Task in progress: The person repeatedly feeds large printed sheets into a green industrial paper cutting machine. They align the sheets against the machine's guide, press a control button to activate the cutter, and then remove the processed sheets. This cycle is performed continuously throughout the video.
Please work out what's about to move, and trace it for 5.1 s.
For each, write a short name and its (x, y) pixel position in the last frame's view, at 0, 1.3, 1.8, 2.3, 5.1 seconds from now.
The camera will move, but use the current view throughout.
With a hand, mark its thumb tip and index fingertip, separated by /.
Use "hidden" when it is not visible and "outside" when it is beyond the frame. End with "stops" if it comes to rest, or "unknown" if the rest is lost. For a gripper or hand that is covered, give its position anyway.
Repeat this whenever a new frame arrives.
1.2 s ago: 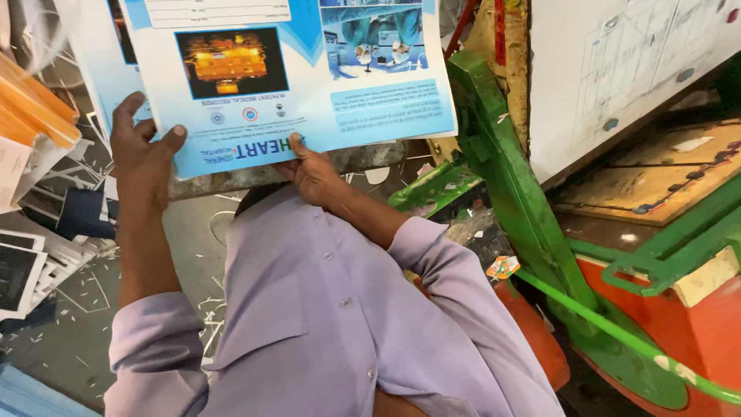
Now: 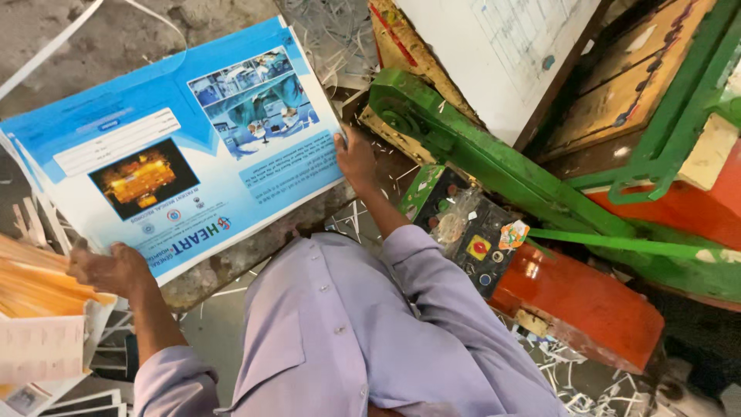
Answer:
stack of blue printed sheets: (179, 151) (189, 154) (192, 157) (190, 156) (205, 150)
left hand: (108, 239)/(68, 230) (106, 236)/(102, 253) (108, 238)/(99, 256) (106, 240)/(94, 257) (79, 230)/(71, 250)
right hand: (331, 127)/(337, 115) (345, 122)/(349, 132) (346, 124)/(354, 132) (345, 125)/(353, 132) (338, 128)/(345, 131)

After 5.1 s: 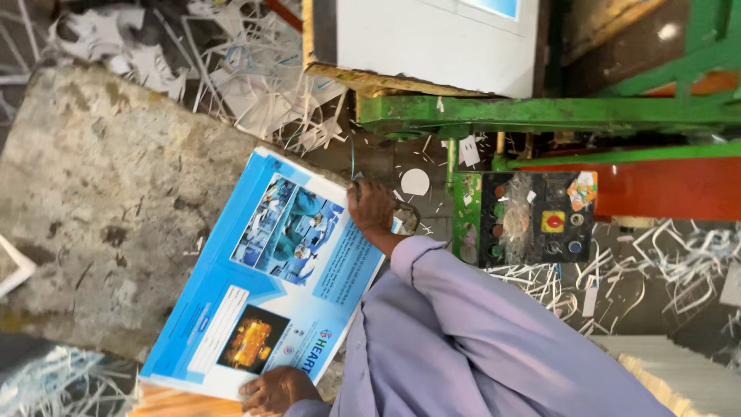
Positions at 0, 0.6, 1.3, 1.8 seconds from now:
left hand: (227, 396)/(232, 409) (243, 388)/(249, 399) (244, 385)/(251, 397) (236, 393)/(236, 415)

